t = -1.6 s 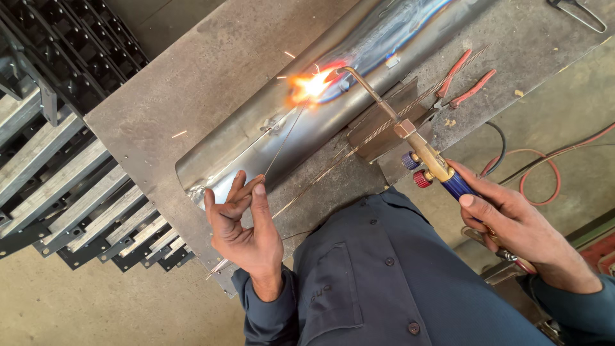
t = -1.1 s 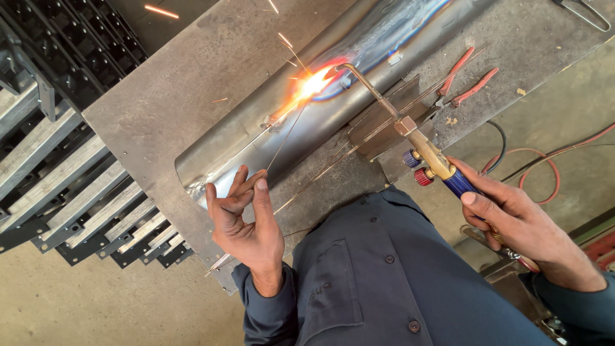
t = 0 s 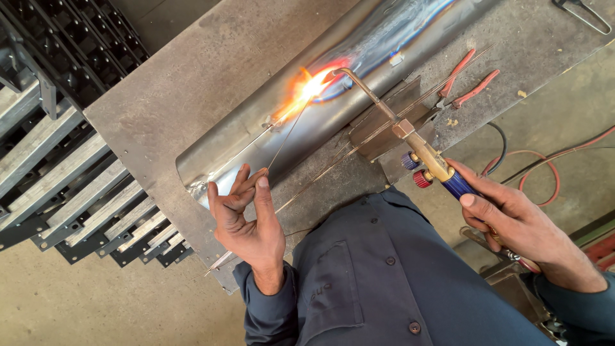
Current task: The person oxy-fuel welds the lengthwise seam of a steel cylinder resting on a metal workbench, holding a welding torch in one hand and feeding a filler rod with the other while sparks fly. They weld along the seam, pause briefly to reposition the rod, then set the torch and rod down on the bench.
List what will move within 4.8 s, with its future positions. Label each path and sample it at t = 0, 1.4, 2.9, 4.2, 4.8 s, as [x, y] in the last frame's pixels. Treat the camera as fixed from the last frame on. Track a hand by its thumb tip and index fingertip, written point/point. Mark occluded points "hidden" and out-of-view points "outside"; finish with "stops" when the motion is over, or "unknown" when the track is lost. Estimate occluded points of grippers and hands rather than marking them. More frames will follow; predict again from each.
brass welding torch with blue handle: [426, 154] [425, 154] [420, 160] [543, 141] [554, 127]
left hand: [262, 180]/[254, 198] [262, 177]/[256, 196] [266, 175]/[262, 188] [291, 190]/[290, 187] [313, 204]/[297, 198]
right hand: [466, 202]/[452, 171] [465, 202]/[451, 171] [451, 200]/[435, 167] [570, 195]/[534, 151] [584, 176]/[545, 143]

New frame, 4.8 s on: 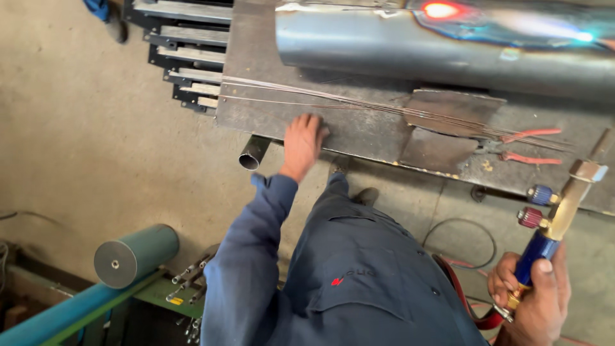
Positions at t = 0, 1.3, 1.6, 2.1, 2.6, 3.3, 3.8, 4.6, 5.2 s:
brass welding torch with blue handle: [563, 213] [500, 180] [444, 175] [423, 176] [409, 183] [409, 183] [408, 182] [412, 182] [441, 169]
long thin filler rod: hidden [306, 102] [303, 94] [281, 42] [278, 57] stops
left hand: [330, 128]/[324, 113] [326, 98]/[330, 84] [290, 104]/[309, 97] [257, 52]/[250, 43] [261, 67]/[247, 74] [270, 65]/[254, 74] [268, 65]/[254, 72] stops
right hand: [549, 263]/[542, 226] [475, 230]/[490, 196] [430, 223]/[446, 193] [416, 223]/[429, 192] [408, 234]/[420, 200] [410, 232]/[420, 199] [409, 232]/[419, 199] [413, 233]/[424, 199] [433, 218]/[448, 188]

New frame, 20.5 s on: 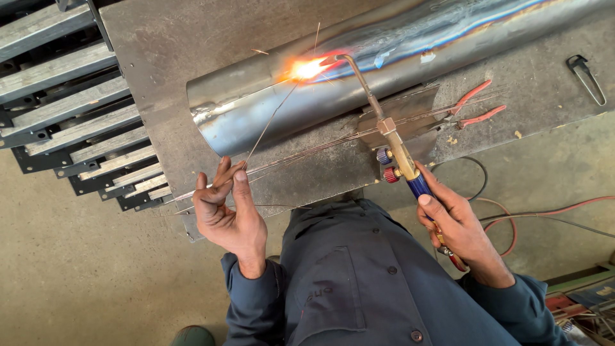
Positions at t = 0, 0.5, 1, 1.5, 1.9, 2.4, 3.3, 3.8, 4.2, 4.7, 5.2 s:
long thin filler rod: [246, 161] [249, 159] [249, 157] [249, 156] [248, 156] [248, 157] [251, 153] stops
left hand: [240, 173]/[232, 192] [244, 169]/[235, 187] [245, 168]/[237, 188] [245, 167]/[237, 187] [244, 166]/[236, 186] [243, 167]/[235, 185] [247, 164]/[240, 181] stops

